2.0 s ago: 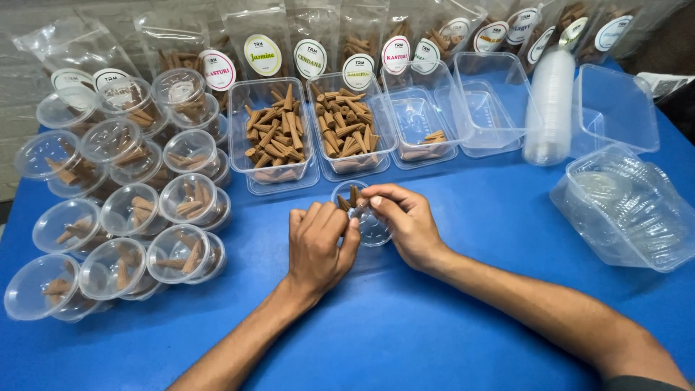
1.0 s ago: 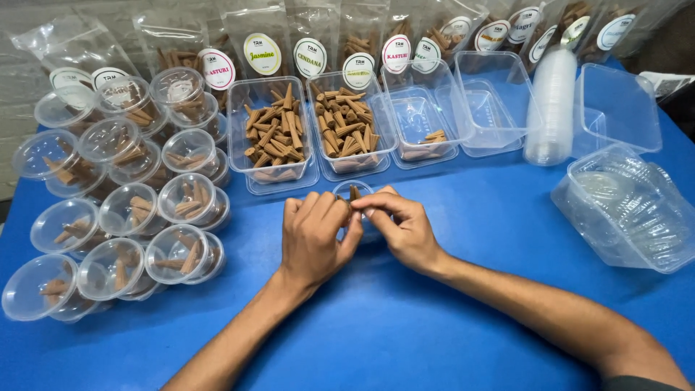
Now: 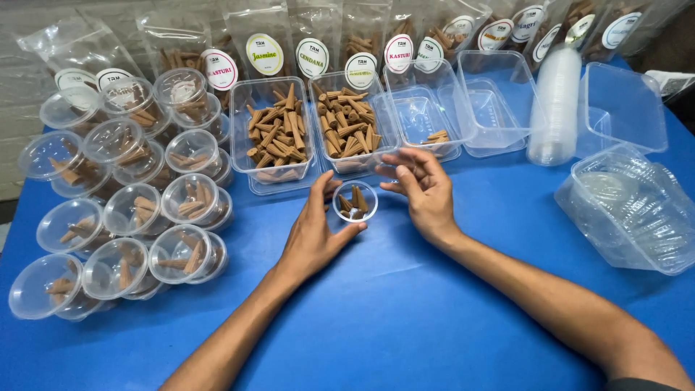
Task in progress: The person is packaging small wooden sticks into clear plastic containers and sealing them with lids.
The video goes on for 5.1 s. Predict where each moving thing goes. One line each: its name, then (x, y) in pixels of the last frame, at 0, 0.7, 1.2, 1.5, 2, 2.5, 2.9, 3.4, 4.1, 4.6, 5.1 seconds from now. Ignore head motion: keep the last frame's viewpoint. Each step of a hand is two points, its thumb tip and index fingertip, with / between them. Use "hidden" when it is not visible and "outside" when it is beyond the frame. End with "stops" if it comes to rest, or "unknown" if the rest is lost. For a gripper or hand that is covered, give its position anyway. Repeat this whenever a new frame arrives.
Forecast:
small clear plastic cup with brown cones: (355, 202) (361, 209) (355, 210) (352, 211) (352, 211) (354, 215) (355, 216) (359, 215) stops
round clear plastic lid: (393, 180) (368, 198) (356, 205) (352, 207) (352, 206) (354, 206) (354, 206) (357, 201) (361, 206) (362, 203) (363, 199)
brown incense cone: (357, 198) (367, 208) hidden hidden hidden hidden hidden hidden hidden hidden hidden
left hand: (363, 227)/(329, 171) (362, 233)/(345, 174) (360, 228)/(349, 191) (358, 226)/(347, 197) (359, 222)/(346, 196) (355, 217)/(349, 198) (355, 214)/(349, 199) (354, 211)/(349, 195) (357, 213)/(355, 203) (353, 211)/(357, 198) (351, 209)/(354, 199)
right hand: (399, 167)/(398, 149) (373, 190)/(361, 177) (362, 212)/(349, 203) (362, 216)/(347, 205) (360, 217)/(344, 202) (361, 214)/(346, 200) (358, 214)/(346, 199) (366, 211)/(359, 196) (364, 207)/(358, 199) (367, 204)/(359, 194) (368, 204)/(362, 185)

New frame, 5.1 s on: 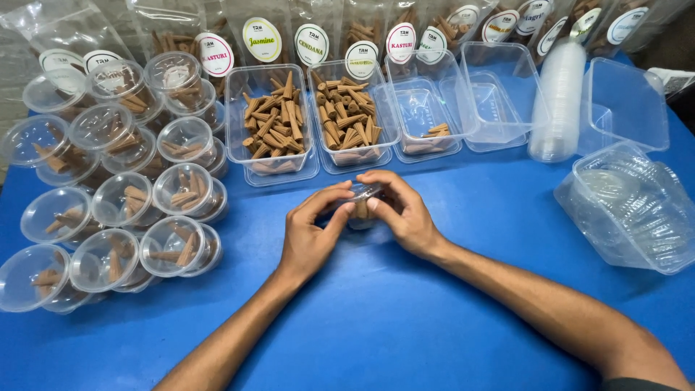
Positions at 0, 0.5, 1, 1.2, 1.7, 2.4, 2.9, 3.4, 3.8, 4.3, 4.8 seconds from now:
small clear plastic cup with brown cones: (362, 212) (364, 213) (363, 215) (365, 216) (360, 212) (356, 208) (351, 205) (353, 207) (350, 204) (264, 166) (173, 119)
round clear plastic lid: (362, 194) (364, 198) (363, 200) (365, 202) (360, 196) (356, 198) (351, 203) (353, 206) (350, 202) (263, 164) (170, 114)
left hand: (350, 204)/(353, 194) (349, 207)/(360, 193) (350, 205)/(358, 192) (355, 208)/(362, 193) (342, 202)/(352, 189) (350, 209)/(348, 204) (350, 225)/(343, 174) (354, 229)/(349, 178) (352, 223)/(343, 188) (255, 199)/(243, 167) (165, 141)/(159, 125)
right hand: (367, 200)/(361, 180) (369, 197)/(363, 189) (367, 203)/(360, 193) (366, 205)/(364, 194) (373, 195)/(364, 185) (369, 205)/(358, 191) (364, 212)/(356, 167) (375, 195)/(354, 180) (354, 225)/(352, 182) (273, 193)/(264, 152) (176, 143)/(160, 101)

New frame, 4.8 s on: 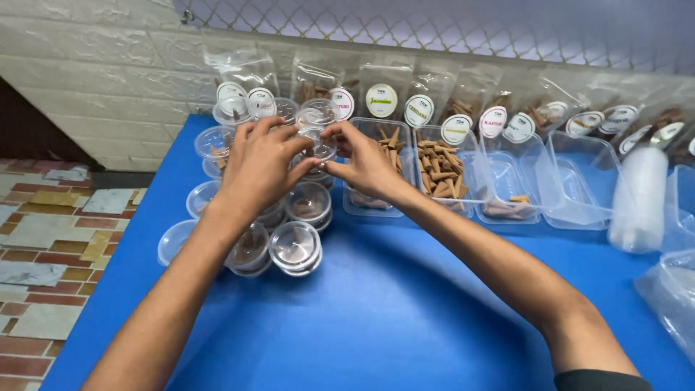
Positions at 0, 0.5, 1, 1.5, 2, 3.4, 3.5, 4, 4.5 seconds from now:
small clear plastic cup: hidden hidden hidden hidden hidden (643, 236) (643, 238) (647, 245) (564, 257)
left hand: (313, 162)/(311, 149) (309, 161)/(306, 149) (373, 197)/(375, 178) (445, 261)/(446, 253) (461, 261)/(465, 253) (655, 269)/(657, 224) (656, 270)/(656, 224) (657, 277)/(667, 222) (554, 277)/(574, 224)
right hand: (322, 165)/(321, 132) (318, 166)/(316, 132) (381, 197)/(378, 172) (439, 257)/(431, 236) (456, 261)/(449, 236) (665, 220)/(659, 221) (664, 219)/(659, 220) (675, 224)/(663, 225) (571, 239)/(569, 230)

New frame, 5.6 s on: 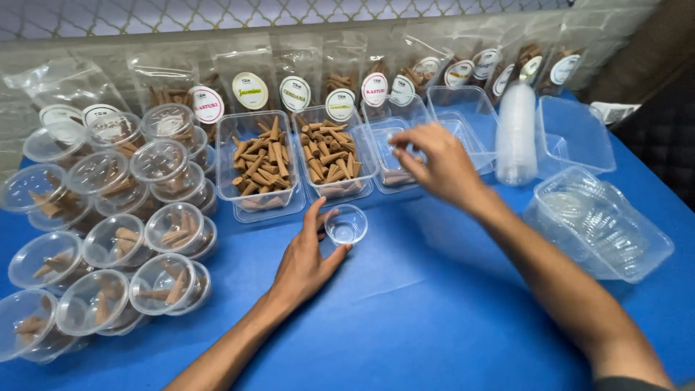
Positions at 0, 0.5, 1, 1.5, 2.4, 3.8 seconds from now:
brown incense cone: hidden hidden (386, 138) hidden hidden (333, 222)
right hand: (395, 152)/(392, 145) (383, 157)/(380, 153) (387, 138)/(387, 128) (344, 222)/(342, 216) (342, 228)/(340, 224) (381, 135)/(379, 136)

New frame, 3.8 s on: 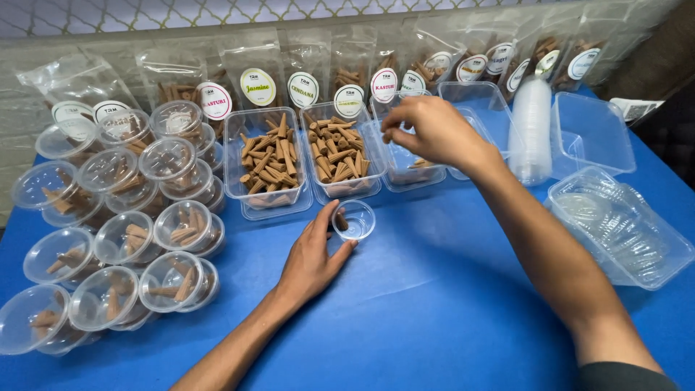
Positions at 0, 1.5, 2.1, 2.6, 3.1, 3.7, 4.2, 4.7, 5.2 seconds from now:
brown incense cone: (387, 137) (350, 216) stops
right hand: (391, 133)/(389, 134) (363, 195)/(365, 189) (418, 158)/(410, 158) (408, 142)/(406, 141) (365, 216)/(367, 214) (356, 207)/(359, 211) (416, 144)/(414, 140) (397, 169)/(392, 165) (397, 124)/(380, 117)

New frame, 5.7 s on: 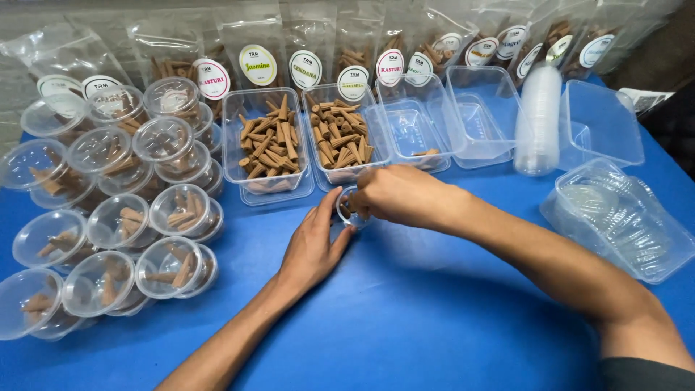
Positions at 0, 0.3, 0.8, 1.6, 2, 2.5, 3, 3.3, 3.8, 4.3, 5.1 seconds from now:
small clear plastic cup: (355, 207) (354, 208) (355, 208) (358, 208) (359, 207) (357, 207) (355, 208) (354, 208) (358, 207) (358, 208) (522, 221)
brown incense cone: (373, 178) (362, 216) (364, 217) (367, 219) (367, 218) (365, 218) hidden hidden hidden hidden hidden
brown incense cone: (421, 153) (421, 153) (421, 153) hidden hidden (399, 116) (384, 153) (375, 174) (362, 207) (363, 207) (530, 224)
left hand: (349, 231)/(339, 189) (350, 232)/(339, 190) (350, 232)/(339, 190) (353, 232)/(340, 190) (352, 231)/(339, 189) (353, 230)/(338, 188) (349, 231)/(338, 188) (348, 232)/(338, 188) (351, 233)/(341, 189) (351, 232)/(340, 190) (509, 242)/(518, 198)
right hand: (369, 206)/(368, 213) (366, 208)/(369, 208) (365, 218)/(369, 211) (411, 162)/(404, 160) (408, 160)/(403, 158) (409, 114)/(398, 115) (357, 212)/(356, 209) (355, 223)/(357, 222) (375, 194)/(357, 193) (368, 228)/(366, 186) (523, 250)/(538, 209)

